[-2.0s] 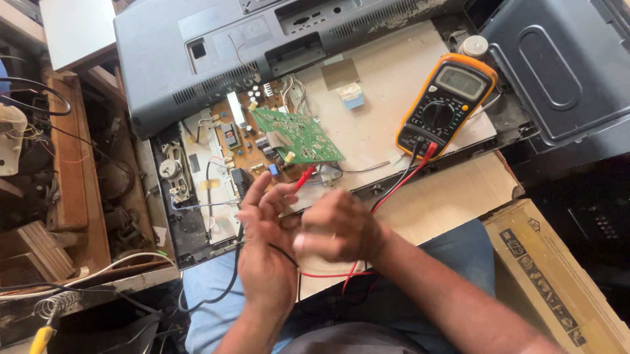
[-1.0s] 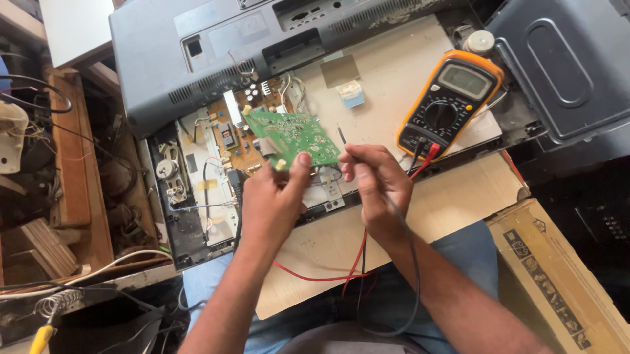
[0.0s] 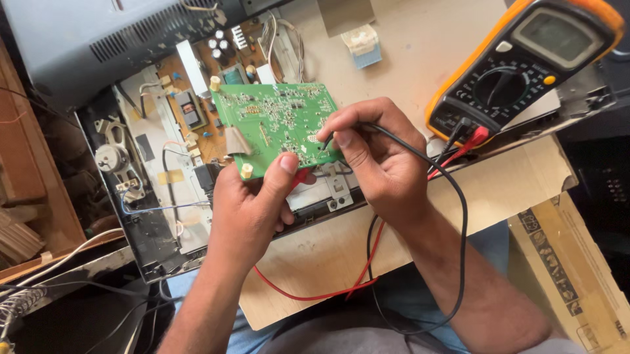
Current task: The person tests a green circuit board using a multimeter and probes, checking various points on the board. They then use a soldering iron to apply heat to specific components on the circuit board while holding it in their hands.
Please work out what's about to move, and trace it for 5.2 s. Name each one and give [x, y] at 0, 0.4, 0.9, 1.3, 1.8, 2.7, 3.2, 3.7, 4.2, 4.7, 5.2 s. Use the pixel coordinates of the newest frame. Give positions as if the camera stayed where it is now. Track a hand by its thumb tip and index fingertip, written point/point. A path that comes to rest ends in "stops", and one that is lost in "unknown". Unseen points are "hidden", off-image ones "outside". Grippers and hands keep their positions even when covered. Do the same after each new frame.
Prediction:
green circuit board: [278, 126] [275, 123] [277, 124] [279, 124] [279, 125] [274, 118] [270, 114] [263, 120] [265, 121] [273, 122] [273, 123]
black multimeter probe: [340, 134] [334, 134] [336, 135] [338, 135] [341, 136] [360, 110] [359, 104] [351, 111] [350, 126] [356, 126] [350, 131]
left hand: [289, 158]/[300, 162] [291, 156]/[302, 163] [294, 156]/[304, 163] [295, 158]/[307, 169] [295, 160]/[308, 169] [300, 183]/[298, 154] [296, 188]/[302, 161] [303, 187]/[303, 167] [301, 182]/[303, 168] stops
right hand: [341, 132]/[340, 123] [340, 131]/[338, 129] [340, 132]/[337, 126] [341, 133]/[337, 127] [340, 134]/[335, 129] [340, 159]/[326, 128] [338, 157]/[326, 128] [335, 165]/[321, 135] [341, 139]/[322, 105] [346, 134]/[350, 118] [340, 136]/[344, 137]

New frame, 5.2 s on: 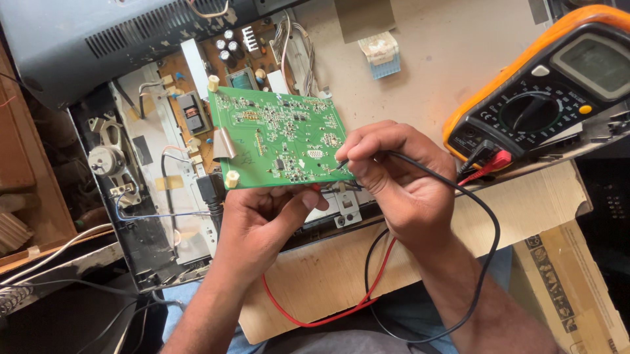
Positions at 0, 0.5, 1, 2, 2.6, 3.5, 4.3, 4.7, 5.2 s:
black multimeter probe: [364, 155] [365, 159] [367, 163] [355, 155] [356, 157] [356, 157] [356, 158] [357, 160] [350, 169]
right hand: [353, 160]/[358, 162] [352, 162]/[354, 161] [348, 171]/[352, 172] [348, 168]/[362, 158] [345, 169]/[364, 164] [345, 169]/[368, 168] [344, 169]/[369, 171] [344, 171]/[371, 175] [338, 177]/[360, 187]

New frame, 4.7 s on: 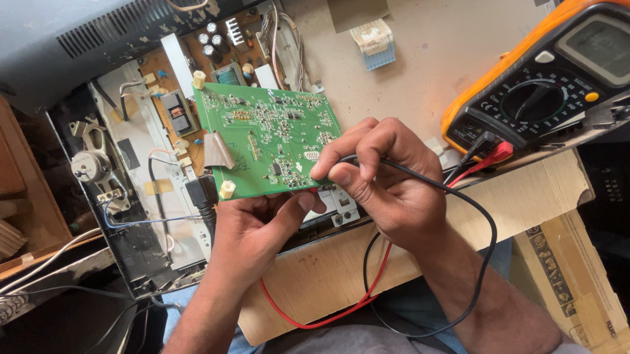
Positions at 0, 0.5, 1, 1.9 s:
green circuit board: [269, 138] [266, 141] [258, 187] [260, 232]
red multimeter probe: hidden [311, 190] [305, 222] [293, 287]
black multimeter probe: [350, 158] [343, 169] [361, 230] [379, 279]
left hand: [304, 198]/[309, 182] [305, 199]/[310, 183] [301, 236]/[307, 215] [305, 274]/[311, 246]
right hand: [337, 170]/[366, 174] [331, 177]/[355, 187] [325, 228]/[340, 226] [329, 284]/[347, 283]

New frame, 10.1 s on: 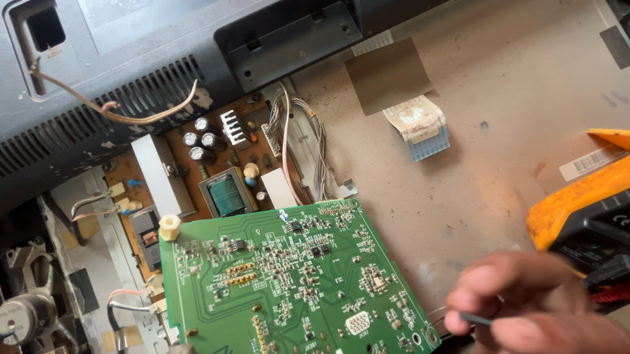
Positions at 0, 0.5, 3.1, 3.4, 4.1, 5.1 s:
green circuit board: [283, 296] [283, 301] [276, 308] stops
black multimeter probe: [476, 320] [483, 299] [543, 316] outside outside outside
right hand: [516, 321]/[497, 288] outside/[448, 334] [536, 333]/[517, 310] outside/[468, 306] outside outside

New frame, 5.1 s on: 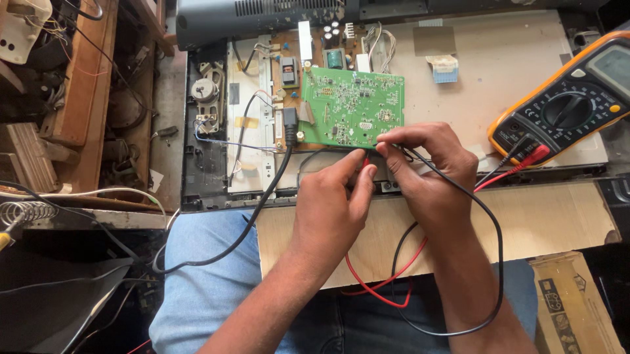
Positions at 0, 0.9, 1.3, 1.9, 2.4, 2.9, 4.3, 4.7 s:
red multimeter probe: [365, 163] [365, 162] [365, 162] [364, 163] [366, 164] [344, 241] outside outside
black multimeter probe: [402, 148] [399, 147] [398, 145] [402, 147] [404, 148] [451, 135] hidden hidden
left hand: [374, 168]/[368, 161] [373, 168]/[366, 153] [374, 169]/[365, 152] [373, 170]/[366, 153] [377, 172]/[367, 154] [347, 254]/[342, 225] outside/[87, 350] [40, 250]/[7, 235]
right hand: [381, 147]/[389, 134] [381, 145]/[388, 133] [381, 145]/[389, 132] [382, 145]/[391, 132] [384, 145]/[393, 132] [437, 135]/[448, 131] outside [289, 349]/outside

